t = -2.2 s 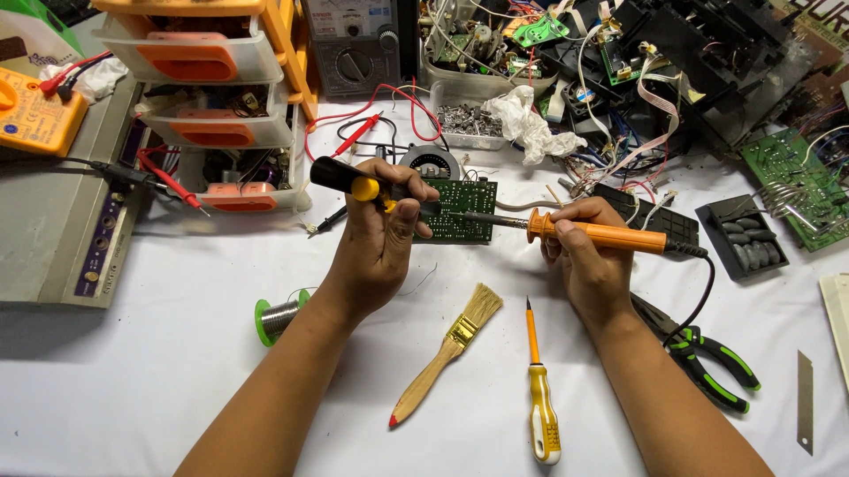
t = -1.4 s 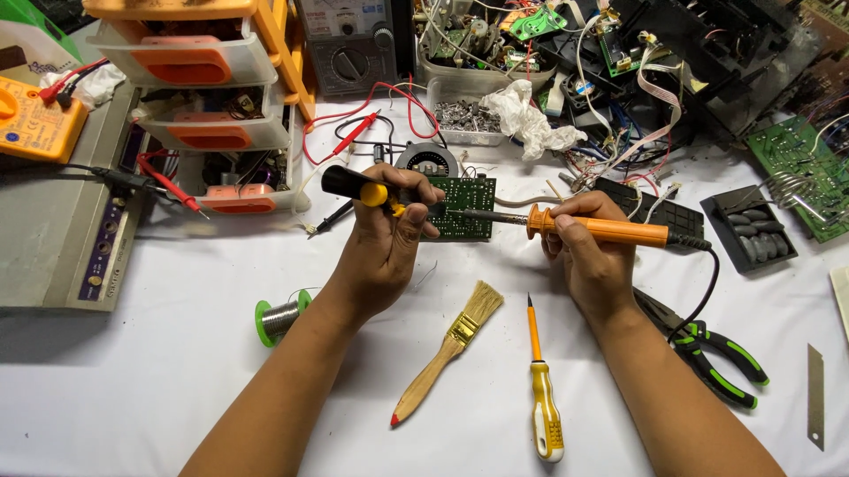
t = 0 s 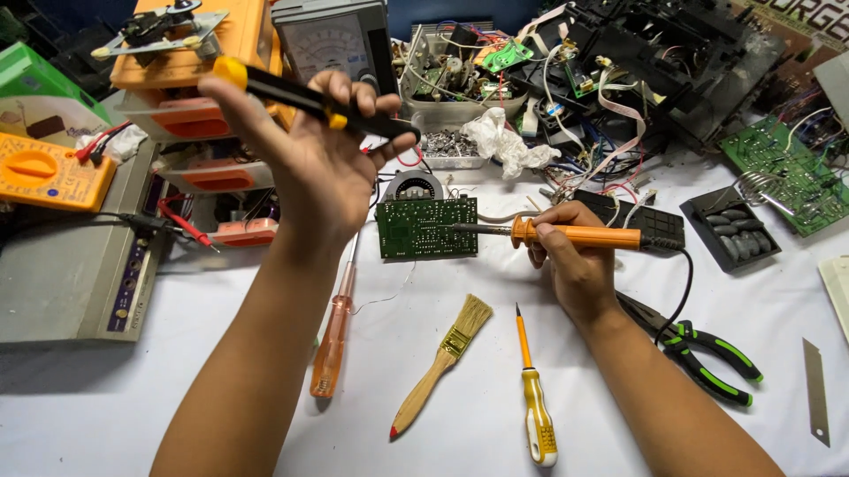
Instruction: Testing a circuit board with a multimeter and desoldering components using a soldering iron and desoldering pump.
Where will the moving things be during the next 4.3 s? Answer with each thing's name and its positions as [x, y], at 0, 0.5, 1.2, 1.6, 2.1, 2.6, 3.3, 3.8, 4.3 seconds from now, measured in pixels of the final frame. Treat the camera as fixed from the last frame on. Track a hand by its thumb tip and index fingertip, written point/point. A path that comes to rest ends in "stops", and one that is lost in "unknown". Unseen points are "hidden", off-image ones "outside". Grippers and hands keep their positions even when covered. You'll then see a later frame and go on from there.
orange soldering iron: [549, 235] [548, 235] [545, 235] [545, 237] [562, 227] [519, 244] [516, 240] [534, 155] [470, 85]
black and yellow desoldering pump: [325, 107] [381, 71] [333, 211] [331, 212] [315, 213] [351, 231] [357, 235] [271, 221] [253, 219]
left hand: [212, 100]/[340, 102] [363, 59]/[388, 62] [353, 215]/[345, 192] [335, 215]/[337, 195] [270, 203]/[290, 187] [314, 229]/[337, 209] [324, 235]/[345, 215] [229, 224]/[251, 197] [221, 218]/[235, 201]
right hand: [542, 228]/[540, 228] [540, 228]/[535, 230] [539, 227]/[533, 226] [538, 230]/[532, 227] [569, 225]/[551, 218] [486, 273]/[507, 246] [486, 267]/[505, 242] [493, 176]/[511, 154] [464, 105]/[448, 88]

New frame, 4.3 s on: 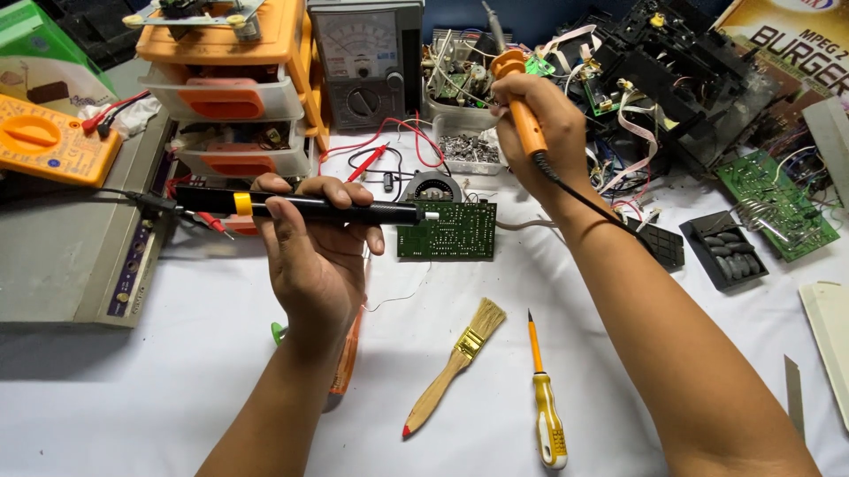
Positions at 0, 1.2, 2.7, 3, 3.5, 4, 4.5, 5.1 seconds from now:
orange soldering iron: [516, 93] [592, 237] [560, 245] [571, 238] [581, 246] [576, 251] [566, 252] [560, 248]
black and yellow desoldering pump: [305, 208] [366, 209] [373, 213] [368, 215] [397, 218] [399, 216] [385, 210] [385, 208]
left hand: [274, 204]/[288, 187] [379, 212]/[383, 199] [394, 217]/[392, 202] [394, 217]/[389, 205] [421, 228]/[423, 208] [422, 225]/[421, 216] [408, 217]/[407, 208] [408, 216]/[406, 208]
right hand: [507, 112]/[496, 93] [598, 226]/[587, 227] [561, 234]/[550, 233] [572, 230]/[563, 228] [579, 233]/[567, 235] [575, 236]/[561, 240] [564, 238]/[551, 243] [557, 236]/[547, 239]

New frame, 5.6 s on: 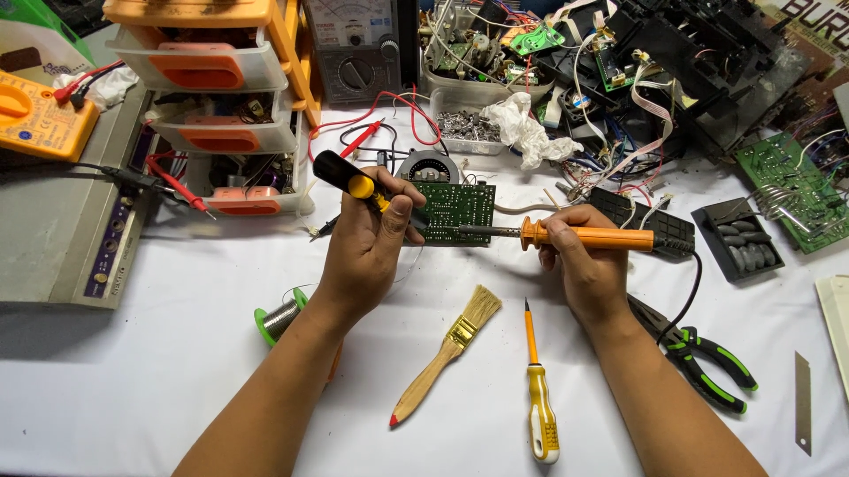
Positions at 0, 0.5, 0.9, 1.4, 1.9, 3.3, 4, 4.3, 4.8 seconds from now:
black and yellow desoldering pump: [373, 189] [371, 189] [371, 191] [372, 191] [375, 198] [386, 202] stops
left hand: [398, 201]/[397, 189] [399, 200]/[398, 189] [398, 199]/[397, 189] [399, 201]/[398, 190] [401, 206]/[400, 193] [412, 212]/[411, 197] [417, 216]/[416, 191] [418, 217]/[416, 196] [417, 217]/[414, 199]

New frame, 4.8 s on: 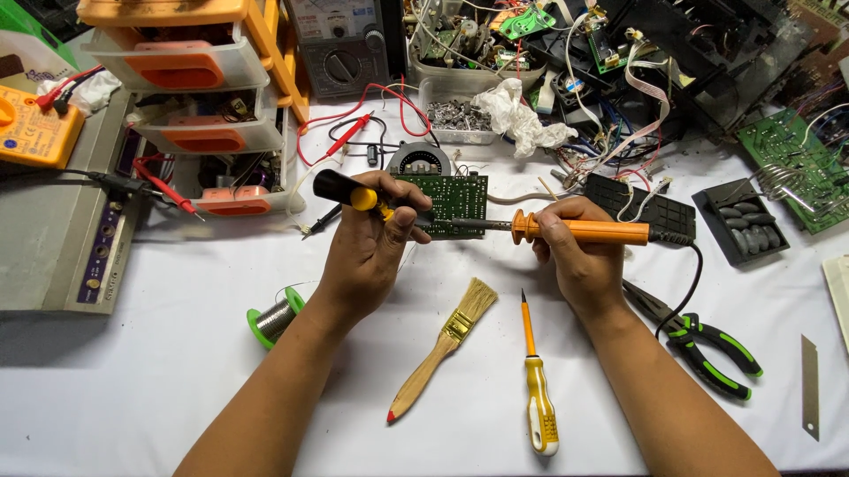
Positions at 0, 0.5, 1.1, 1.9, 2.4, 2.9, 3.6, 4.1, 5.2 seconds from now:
orange soldering iron: [552, 229] [552, 231] [551, 231] [572, 219] [569, 223] [568, 220] [545, 227] [544, 226] [555, 223]
black and yellow desoldering pump: [377, 201] [375, 200] [376, 204] [336, 70] [395, 33] [299, 101] [340, 192] [350, 197] [343, 194]
left hand: [403, 212]/[400, 193] [402, 209]/[399, 191] [402, 210]/[400, 195] [201, 41]/[343, 68] [371, 8]/[401, 22] [322, 109]/[319, 77] [362, 200]/[357, 177] [375, 201]/[368, 180] [369, 197]/[362, 176]
right hand: [550, 213]/[541, 220] [548, 215]/[539, 222] [548, 215]/[540, 222] [573, 205]/[566, 217] [570, 205]/[556, 212] [570, 204]/[555, 210] [546, 213]/[532, 217] [542, 212]/[531, 214] [555, 209]/[545, 210]

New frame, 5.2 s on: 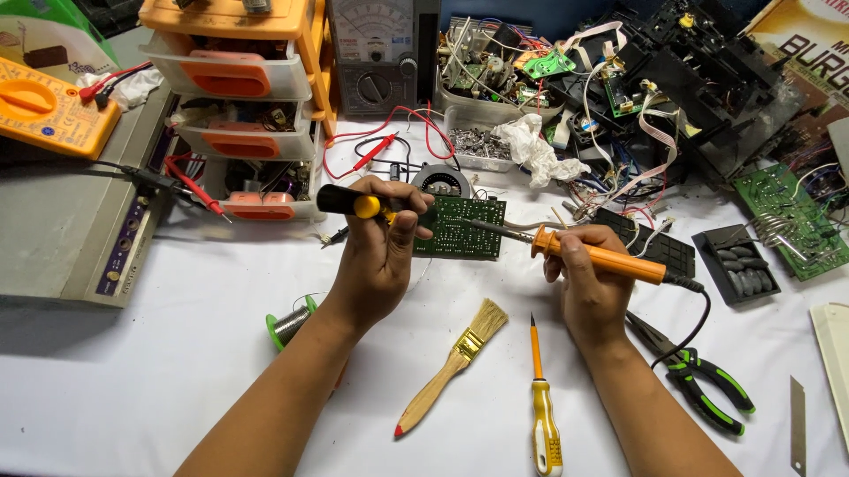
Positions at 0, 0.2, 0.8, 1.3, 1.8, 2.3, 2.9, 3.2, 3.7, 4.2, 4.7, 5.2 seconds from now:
orange soldering iron: [569, 250] [578, 246] [567, 244] [566, 244] [566, 244] [564, 243] [564, 244] [565, 243] [565, 245] [579, 243] stops
black and yellow desoldering pump: [379, 207] [368, 203] [392, 194] [405, 196] [404, 199] [403, 199] [403, 202] [404, 201] [408, 205] [378, 182] [447, 74] [454, 76]
left hand: [405, 212]/[398, 192] [396, 210]/[387, 189] [418, 208]/[410, 186] [429, 210]/[424, 190] [430, 210]/[424, 192] [428, 212]/[423, 192] [429, 210]/[424, 177] [428, 210]/[426, 188] [430, 212]/[427, 197] [306, 211]/[390, 175] [396, 41]/[452, 68] [442, 62]/[462, 67]
right hand: [570, 238]/[559, 238] [581, 233]/[567, 234] [566, 233]/[556, 230] [566, 233]/[556, 230] [564, 233]/[556, 231] [563, 232]/[554, 231] [565, 231]/[556, 231] [565, 231]/[554, 231] [564, 231]/[554, 231] [580, 228]/[570, 230] stops

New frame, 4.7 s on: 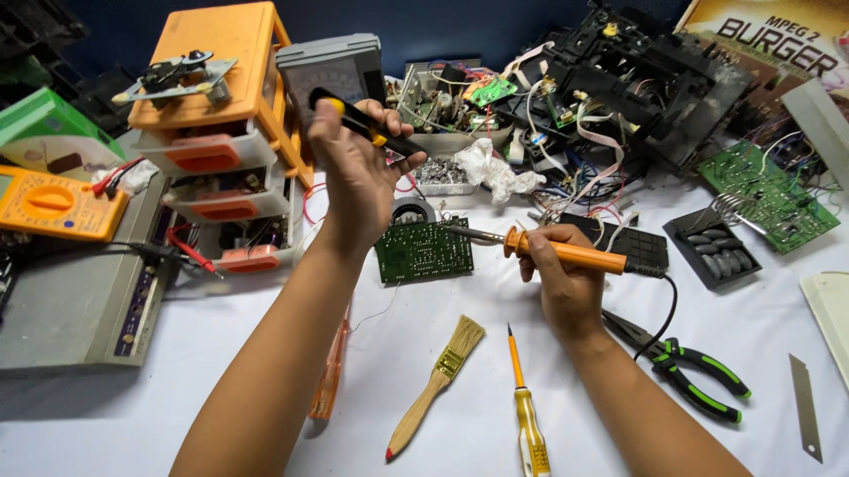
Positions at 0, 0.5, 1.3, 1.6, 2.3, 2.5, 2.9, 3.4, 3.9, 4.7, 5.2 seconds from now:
orange soldering iron: [539, 248] [539, 246] [528, 261] [525, 268] [527, 271] [529, 272] [520, 271] [533, 268] [520, 267] [520, 258] [517, 257]
black and yellow desoldering pump: [369, 126] [382, 124] [326, 246] [344, 250] stops
left hand: [314, 109]/[375, 119] [367, 115]/[390, 115] [351, 251]/[339, 231] [367, 254]/[360, 237] stops
right hand: [537, 236]/[529, 238] [537, 235]/[528, 237] [525, 250]/[518, 251] [519, 259]/[513, 259] [520, 260]/[516, 262] [523, 260]/[517, 262] [512, 260]/[509, 262] [527, 254]/[522, 259] [514, 256]/[509, 262] [510, 245]/[508, 252] [506, 244]/[505, 248]

